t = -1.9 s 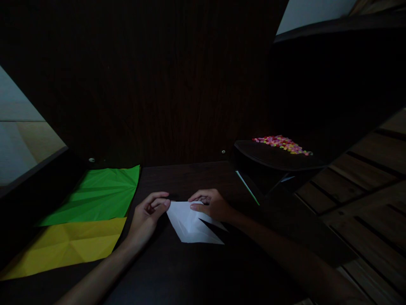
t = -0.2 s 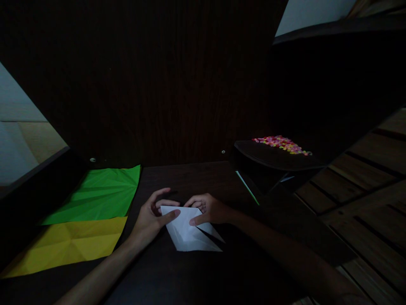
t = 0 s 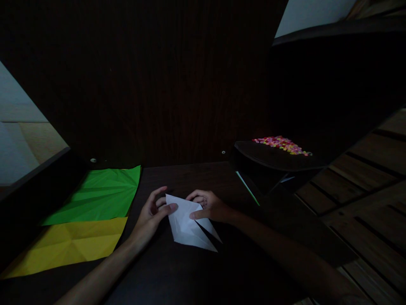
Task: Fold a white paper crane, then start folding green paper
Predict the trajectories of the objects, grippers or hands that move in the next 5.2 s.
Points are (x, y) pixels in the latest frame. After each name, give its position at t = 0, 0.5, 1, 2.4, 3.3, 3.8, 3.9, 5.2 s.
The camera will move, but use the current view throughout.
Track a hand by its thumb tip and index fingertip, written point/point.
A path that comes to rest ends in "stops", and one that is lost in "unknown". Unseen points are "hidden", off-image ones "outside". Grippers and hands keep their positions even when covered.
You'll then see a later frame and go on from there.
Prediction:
white folded origami paper: (188, 222) (191, 209) (193, 211) (193, 204) (196, 196) (195, 201) (194, 200) (193, 212)
left hand: (176, 204)/(168, 188) (181, 216)/(184, 201) (182, 220)/(187, 198) (191, 226)/(187, 203) (187, 224)/(191, 207) (187, 220)/(188, 220) (184, 215)/(185, 209) (190, 237)/(194, 213)
right hand: (191, 220)/(187, 203) (193, 207)/(194, 191) (189, 213)/(191, 201) (190, 198)/(192, 197) (205, 180)/(199, 197) (202, 183)/(198, 200) (202, 183)/(198, 201) (204, 182)/(197, 190)

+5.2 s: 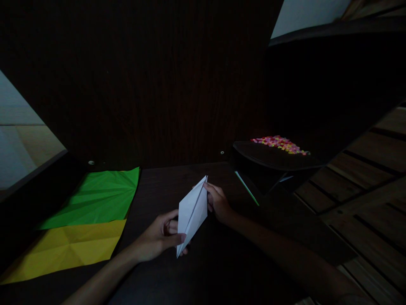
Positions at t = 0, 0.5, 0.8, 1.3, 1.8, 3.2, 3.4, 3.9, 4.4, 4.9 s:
white folded origami paper: (192, 213) (188, 217) (187, 218) (179, 220) (175, 225) (174, 231) (174, 232) (176, 236) (183, 242) (192, 246)
left hand: (189, 239)/(194, 215) (182, 243)/(186, 229) (177, 245)/(182, 233) (175, 218)/(187, 210) (186, 226)/(185, 209) (187, 224)/(186, 218) (188, 225)/(186, 220) (188, 221)/(186, 228) (188, 224)/(187, 239) (193, 237)/(197, 246)
right hand: (204, 183)/(197, 191) (203, 187)/(197, 184) (202, 189)/(203, 196) (198, 192)/(199, 204) (196, 194)/(195, 207) (189, 200)/(192, 204) (189, 200)/(194, 206) (190, 197)/(197, 208) (190, 198)/(197, 209) (189, 202)/(197, 212)

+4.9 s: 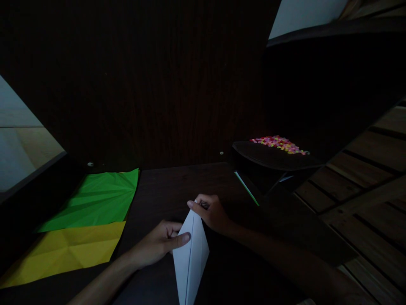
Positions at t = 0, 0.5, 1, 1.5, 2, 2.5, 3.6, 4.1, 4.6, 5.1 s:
white folded origami paper: (192, 247) (192, 250) (182, 219) (184, 219) (182, 215) (183, 215) (183, 214) (181, 211) (168, 198) (169, 199)
left hand: (192, 238)/(197, 247) (196, 245)/(197, 244) (182, 213)/(183, 207) (184, 217)/(184, 212) (178, 210)/(163, 199) (179, 212)/(178, 202) (186, 231)/(178, 197) (187, 230)/(175, 195) (178, 213)/(157, 188) (179, 213)/(159, 188)
right hand: (188, 203)/(196, 213) (188, 203)/(196, 213) (185, 210)/(190, 212) (186, 210)/(192, 212) (184, 211)/(190, 210) (187, 210)/(183, 200) (186, 229)/(186, 188) (183, 224)/(186, 187) (182, 225)/(180, 195) (182, 227)/(181, 200)

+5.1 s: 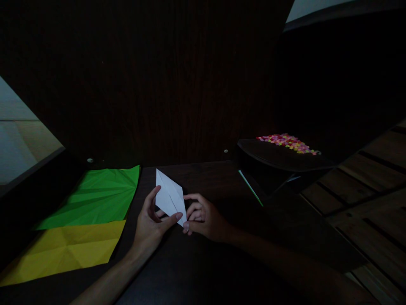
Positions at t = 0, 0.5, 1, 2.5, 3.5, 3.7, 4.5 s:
white folded origami paper: (171, 199) (172, 200) (185, 213) (186, 224) (185, 212) (184, 209) (188, 225)
left hand: (181, 213)/(160, 186) (180, 212)/(162, 187) (183, 215)/(181, 196) (188, 226)/(183, 197) (182, 218)/(175, 195) (178, 212)/(172, 192) (179, 221)/(181, 215)
right hand: (183, 229)/(183, 200) (186, 227)/(182, 205) (189, 211)/(192, 197) (187, 220)/(187, 208) (203, 184)/(205, 201) (203, 186)/(200, 193) (189, 218)/(186, 211)

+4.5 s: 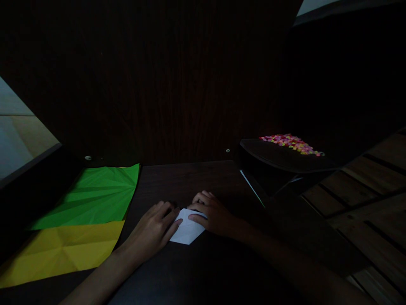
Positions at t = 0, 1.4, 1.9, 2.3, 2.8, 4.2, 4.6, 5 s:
left hand: (179, 222)/(181, 216) (179, 227)/(187, 228) (183, 228)/(187, 231) (183, 226)/(187, 232) (182, 226)/(187, 233) (184, 249)/(184, 236) (185, 239)/(190, 236) (185, 234)/(191, 230)
right hand: (190, 219)/(187, 212) (190, 233)/(193, 226) (190, 227)/(190, 228) (189, 226)/(187, 226) (190, 226)/(190, 230) (197, 246)/(196, 234) (196, 230)/(193, 227) (192, 224)/(189, 219)

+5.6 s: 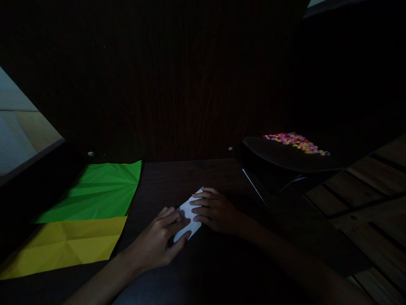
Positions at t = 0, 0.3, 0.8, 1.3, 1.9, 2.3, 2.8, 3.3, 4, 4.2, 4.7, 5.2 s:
left hand: (187, 233)/(196, 226) (187, 236)/(196, 224) (181, 223)/(196, 214) (184, 223)/(192, 217) (185, 227)/(196, 216) (186, 227)/(195, 217) (186, 226)/(196, 218) (186, 227)/(196, 218) (186, 228)/(198, 216) (186, 229)/(198, 217) (186, 229)/(198, 218) (188, 232)/(198, 220)

